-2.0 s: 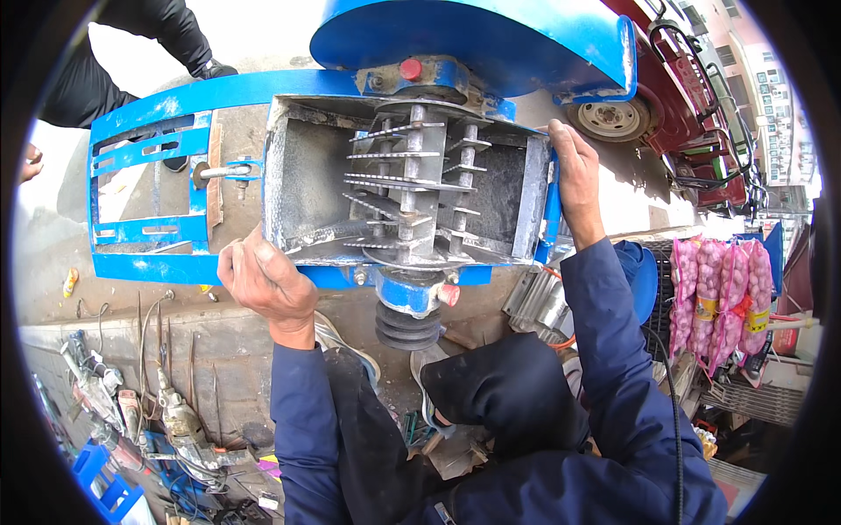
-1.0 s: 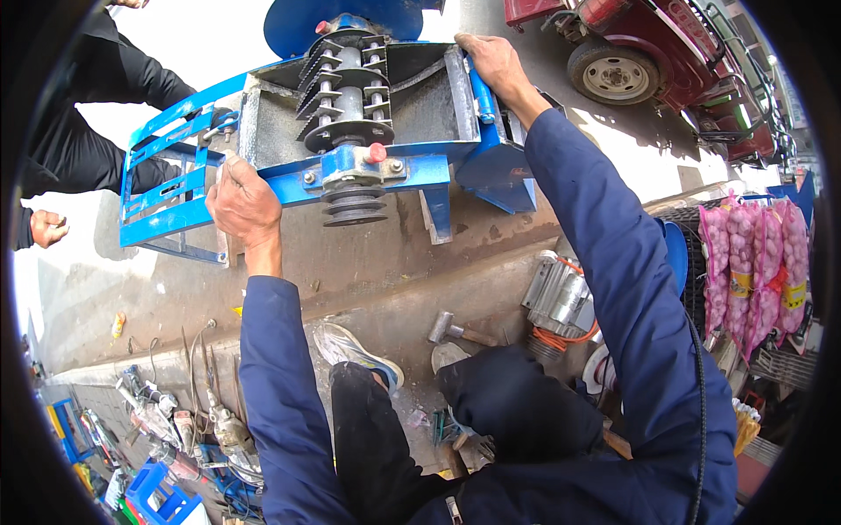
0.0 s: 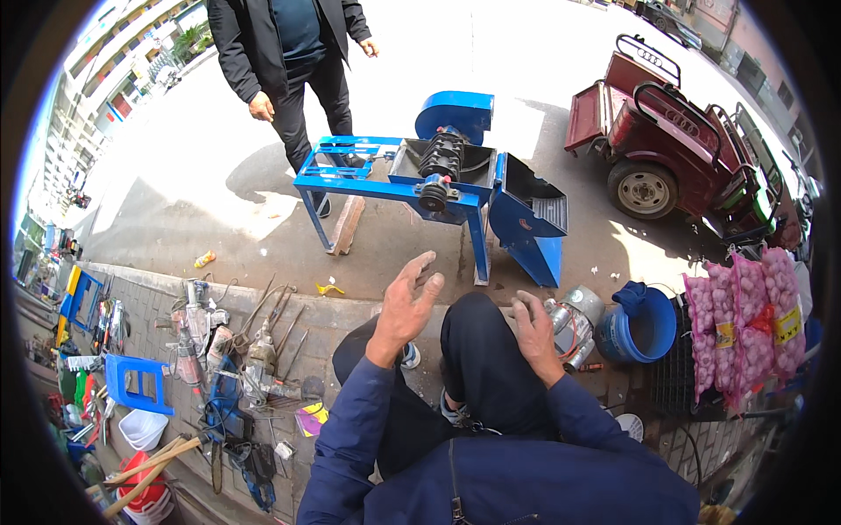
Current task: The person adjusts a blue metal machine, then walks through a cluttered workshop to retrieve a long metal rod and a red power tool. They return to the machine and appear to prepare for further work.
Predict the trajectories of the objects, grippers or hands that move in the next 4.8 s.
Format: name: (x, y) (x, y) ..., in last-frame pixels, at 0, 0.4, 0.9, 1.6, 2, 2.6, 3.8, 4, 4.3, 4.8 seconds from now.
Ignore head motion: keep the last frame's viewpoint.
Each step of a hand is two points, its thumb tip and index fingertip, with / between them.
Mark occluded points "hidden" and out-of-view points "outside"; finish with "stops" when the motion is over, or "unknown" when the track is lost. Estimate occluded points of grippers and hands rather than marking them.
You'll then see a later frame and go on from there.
wooden chair with navy jacket: (444, 416) (444, 416) (444, 416) (444, 416) (444, 416) (444, 416) (467, 488) (458, 472) (473, 494) (445, 486)
left hand: (437, 280)/(430, 257) (432, 304)/(433, 285) (404, 284)/(396, 276) (296, 425)/(290, 418) (331, 337)/(319, 321) (376, 320)/(372, 312) (307, 278)/(312, 279) (374, 274)/(382, 277) (640, 507)/(673, 492) outside
right hand: (520, 306)/(520, 295) (408, 326)/(399, 301) (447, 280)/(435, 271) (595, 353)/(602, 345) (588, 330)/(596, 321) (625, 465)/(636, 461) (552, 501)/(553, 506) (549, 487)/(551, 492) (533, 484)/(533, 488) (503, 445)/(509, 447)

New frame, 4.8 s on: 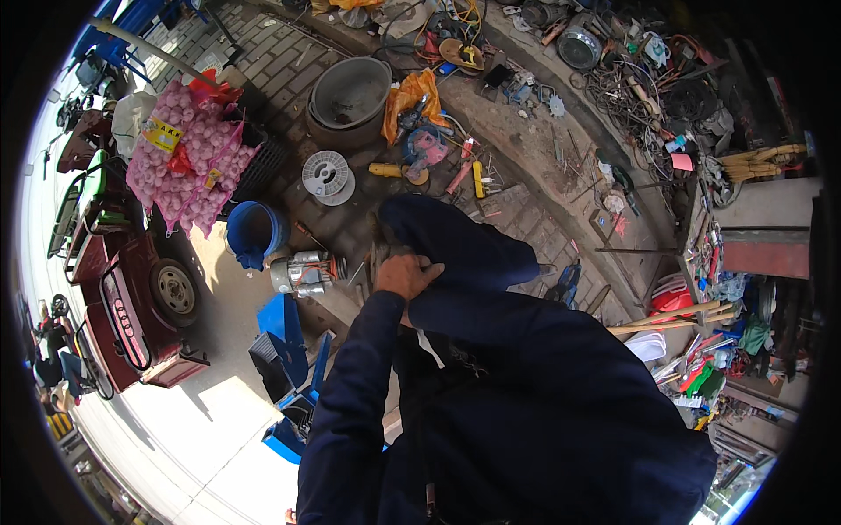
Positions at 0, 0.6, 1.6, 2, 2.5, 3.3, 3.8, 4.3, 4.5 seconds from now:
wooden chair with navy jacket: (440, 249) (449, 262) (525, 282) (561, 289) (560, 278) (588, 263) (578, 257) (578, 246) (575, 246)
left hand: (441, 269)/(427, 268) (450, 296)/(431, 291) (560, 261)/(539, 262) (583, 275)/(566, 276) (580, 251)/(575, 242) (592, 220)/(591, 217) (601, 200)/(598, 194) (600, 193)/(600, 186) (592, 196)/(590, 188)
right hand: (390, 304)/(388, 296) (492, 323)/(499, 286) (564, 324)/(574, 305) (576, 342)/(589, 322) (586, 308)/(599, 292) (651, 294)/(658, 284) (593, 284)/(597, 276) (574, 293)/(574, 288) (557, 321)/(556, 319)

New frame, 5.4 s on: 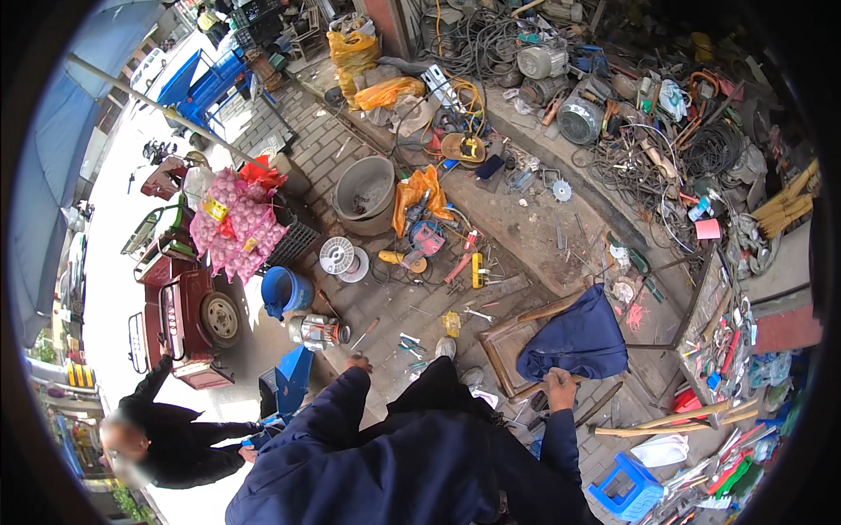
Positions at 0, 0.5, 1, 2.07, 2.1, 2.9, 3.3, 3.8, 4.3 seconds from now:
gray plastic basin: (364, 188) (364, 188) (364, 188) (364, 188) (364, 188) (364, 188) (366, 187) (362, 184) (421, 203)
left hand: (368, 359)/(369, 359) (373, 401)/(376, 401) (357, 392)/(358, 392) (350, 376)/(353, 379) (348, 370)/(351, 373) (322, 340)/(326, 344) (335, 357)/(337, 362) (332, 359)/(333, 364) (320, 340)/(323, 343)
right hand: (549, 372)/(550, 369) (536, 350)/(534, 352) (526, 330)/(525, 330) (431, 232)/(438, 234) (428, 230)/(435, 233) (385, 206)/(396, 209) (381, 203)/(394, 207) (377, 203)/(378, 208) (433, 250)/(436, 249)

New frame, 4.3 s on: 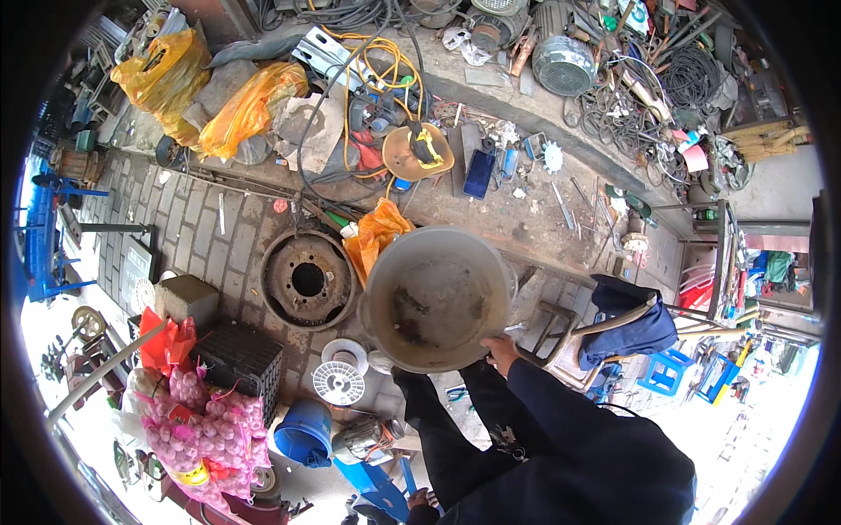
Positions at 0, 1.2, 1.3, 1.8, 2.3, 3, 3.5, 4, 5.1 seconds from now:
gray plastic basin: (438, 298) (555, 183) stops
yellow-brown welding mask: (418, 151) (418, 151) (418, 151) (418, 151) (418, 151) (417, 150) (466, 118) (446, 122) (446, 122)
thick black welding cable: (322, 98) (322, 98) (322, 98) (322, 98) (322, 98) (322, 98) (322, 98) (322, 98) (308, 137)
left hand: (425, 487)/(427, 485) (420, 495)/(419, 495) (421, 488)/(421, 487) (412, 468)/(411, 466) (420, 469)/(420, 466) (466, 465)/(464, 467) (423, 430)/(422, 431) (360, 298)/(364, 300) (295, 189)/(306, 182)
right hand: (483, 345)/(483, 339) (529, 265)/(523, 264) (519, 290)/(514, 290) (533, 328)/(528, 329) (482, 217)/(476, 221) (431, 164)/(432, 167) (485, 126)/(486, 126) (447, 168)/(445, 170) (389, 210)/(385, 216)

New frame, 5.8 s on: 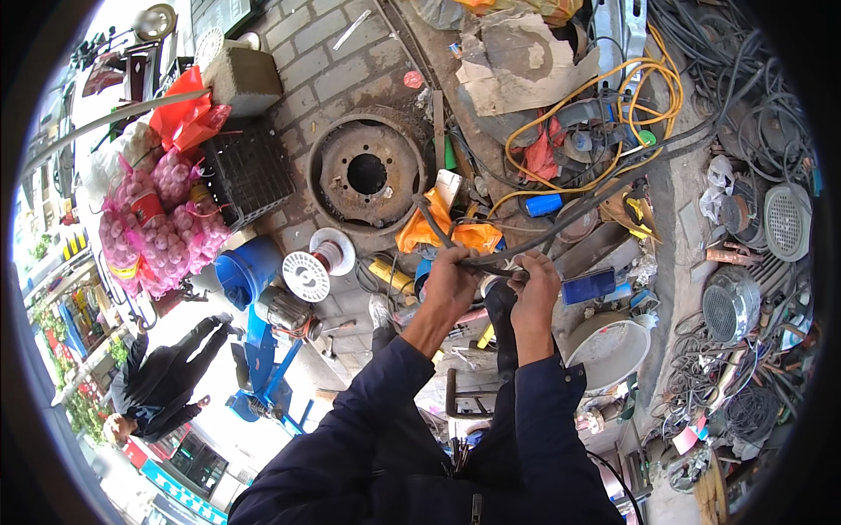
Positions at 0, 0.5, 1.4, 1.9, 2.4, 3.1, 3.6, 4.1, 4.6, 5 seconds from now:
thick black welding cable: (499, 257) (517, 276) (532, 268) (525, 270) (525, 275) (550, 264) (593, 265) (574, 257) (576, 251) (591, 223)
orange plastic bag: (440, 228) (440, 228) (447, 228) (445, 232) (449, 233) (434, 248) (430, 252) (437, 211) (429, 215) (428, 217)
left hand: (464, 247)/(463, 246) (500, 264)/(505, 259) (445, 246)/(434, 216) (443, 251)/(445, 244) (470, 243)/(477, 225) (451, 268)/(453, 255) (433, 276)/(435, 258) (432, 219)/(431, 207) (410, 240)/(395, 227) (417, 342)/(424, 344)
right hand: (527, 259)/(526, 253) (503, 269)/(504, 258) (493, 248)/(491, 251) (496, 249)/(493, 251) (494, 249)/(490, 252) (518, 238)/(510, 239) (562, 237)/(549, 238) (541, 230)/(529, 234) (537, 228)/(528, 233) (541, 224)/(531, 227)

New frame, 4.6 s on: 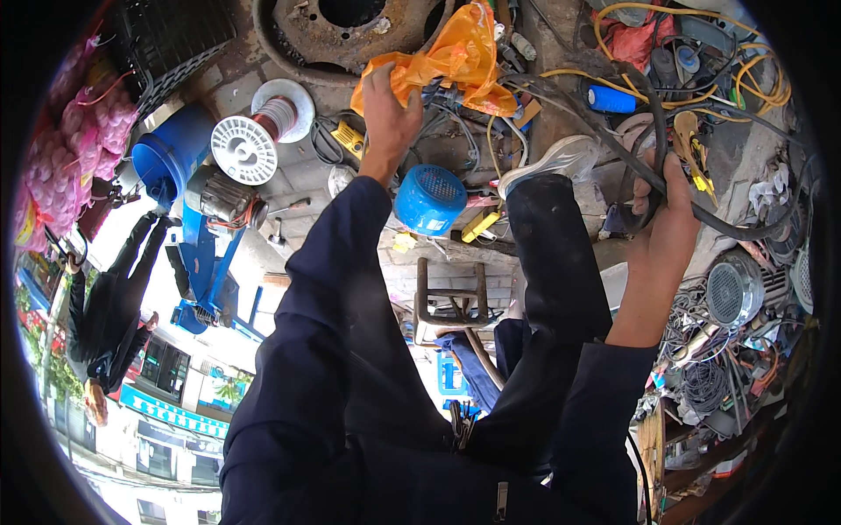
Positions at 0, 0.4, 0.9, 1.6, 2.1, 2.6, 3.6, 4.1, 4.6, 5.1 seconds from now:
thick black welding cable: (664, 186) (661, 163) (678, 162) (684, 139) hidden hidden hidden hidden hidden hidden
red power tool: (446, 183) (446, 183) (355, 219) (384, 194) (391, 195) (392, 192) (376, 229) (369, 251) (342, 234) (344, 237)
blue motor fan cover: (430, 199) (430, 199) (430, 199) (463, 182) (464, 179) (451, 173) (440, 205) (426, 240) (391, 226) (397, 229)
left hand: (411, 97)/(390, 75) (391, 232)/(398, 234) (400, 207)/(412, 204) (439, 182)/(436, 194) (441, 180)/(441, 189) (443, 176)/(442, 181) (385, 223)/(400, 219) (387, 247)/(392, 239) (370, 233)/(369, 237) (376, 241)/(374, 235)
right hand: (676, 155)/(651, 150) (672, 149)/(649, 141) (703, 153)/(677, 151) (705, 124)/(681, 112) (473, 215)/(477, 169) (461, 200)/(461, 158) (465, 209)/(455, 180) (441, 248)/(434, 230) (401, 233)/(403, 219) (476, 213)/(479, 203)

